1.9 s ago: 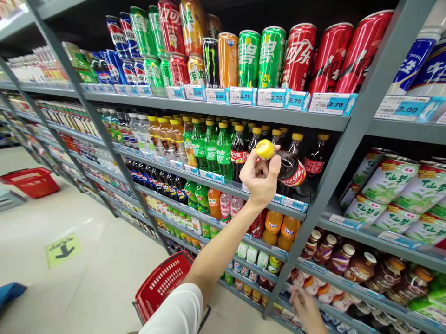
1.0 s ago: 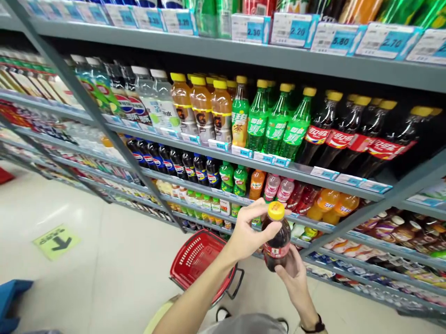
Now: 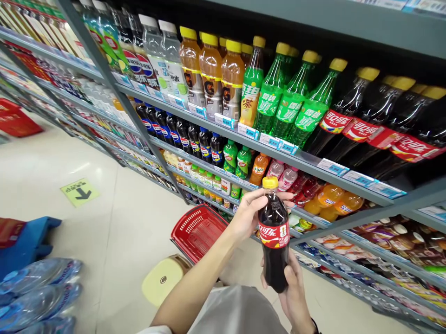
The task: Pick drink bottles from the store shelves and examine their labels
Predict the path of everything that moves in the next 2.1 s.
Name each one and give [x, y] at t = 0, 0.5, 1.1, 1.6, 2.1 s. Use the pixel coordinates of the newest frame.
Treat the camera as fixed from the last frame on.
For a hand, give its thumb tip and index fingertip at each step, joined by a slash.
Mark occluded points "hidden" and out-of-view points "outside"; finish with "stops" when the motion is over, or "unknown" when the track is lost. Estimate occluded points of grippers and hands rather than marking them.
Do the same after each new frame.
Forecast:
Coca-Cola bottle with yellow cap: [274, 236] [275, 237] [262, 241] [207, 221] [191, 215]
left hand: [269, 198]/[284, 187] [277, 202]/[287, 198] [261, 214]/[270, 202] [170, 187]/[193, 184] [139, 170]/[169, 170]

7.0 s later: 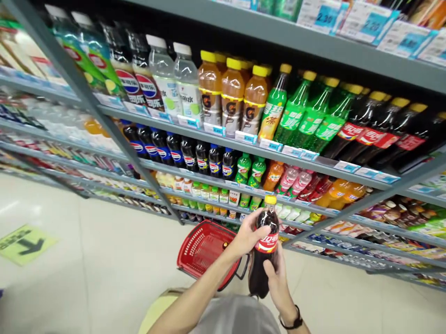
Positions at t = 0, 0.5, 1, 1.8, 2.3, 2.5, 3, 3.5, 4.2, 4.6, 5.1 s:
Coca-Cola bottle with yellow cap: [265, 246] [234, 238] [221, 244] [215, 239] [216, 241] [216, 241] [214, 245] [213, 245] [211, 241] [214, 241] [219, 237]
left hand: [270, 229]/[275, 213] [232, 231]/[241, 207] [216, 239]/[225, 213] [213, 241]/[218, 217] [215, 237]/[220, 218] [216, 240]/[221, 219] [214, 245]/[220, 220] [213, 246]/[220, 222] [208, 239]/[220, 212] [206, 228]/[228, 198] [210, 225]/[224, 194]
right hand: [264, 258]/[269, 237] [236, 274]/[243, 253] [229, 273]/[248, 263] [222, 287]/[236, 254] [222, 291]/[235, 256] [220, 291]/[233, 256] [219, 294]/[231, 260] [217, 293]/[229, 260] [215, 288]/[230, 261] [226, 291]/[214, 270] [241, 272]/[207, 279]

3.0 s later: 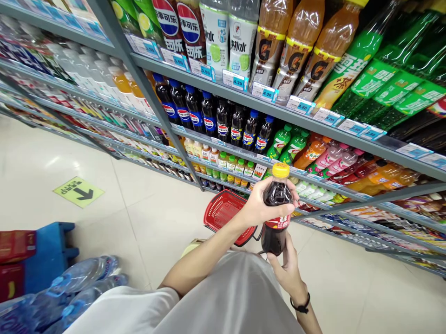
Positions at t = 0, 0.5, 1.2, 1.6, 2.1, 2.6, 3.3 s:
Coca-Cola bottle with yellow cap: [277, 212] [276, 213] [277, 209] [283, 209] [289, 207] [279, 207] [274, 210]
left hand: [300, 214]/[293, 191] [298, 214]/[293, 193] [293, 208]/[291, 183] [285, 197]/[291, 171] [285, 194]/[288, 166] [268, 176]/[293, 171] [263, 181]/[286, 184]
right hand: [268, 252]/[277, 227] [266, 251]/[275, 226] [270, 248]/[279, 228] [289, 252]/[269, 234] [299, 239]/[267, 240] [280, 251]/[290, 230] [270, 237]/[292, 228]

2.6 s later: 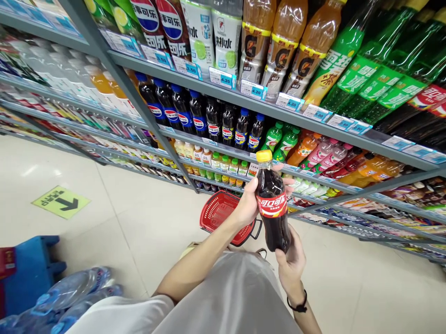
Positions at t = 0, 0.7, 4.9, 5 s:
Coca-Cola bottle with yellow cap: [272, 204] [268, 206] [262, 218] [262, 218]
Coca-Cola bottle with yellow cap: hidden hidden [347, 182] [316, 192]
left hand: [259, 174]/[284, 168] [254, 180]/[278, 181] unknown
right hand: [276, 248]/[285, 226] [266, 234]/[286, 224] [334, 199]/[331, 192] [311, 210]/[307, 196]

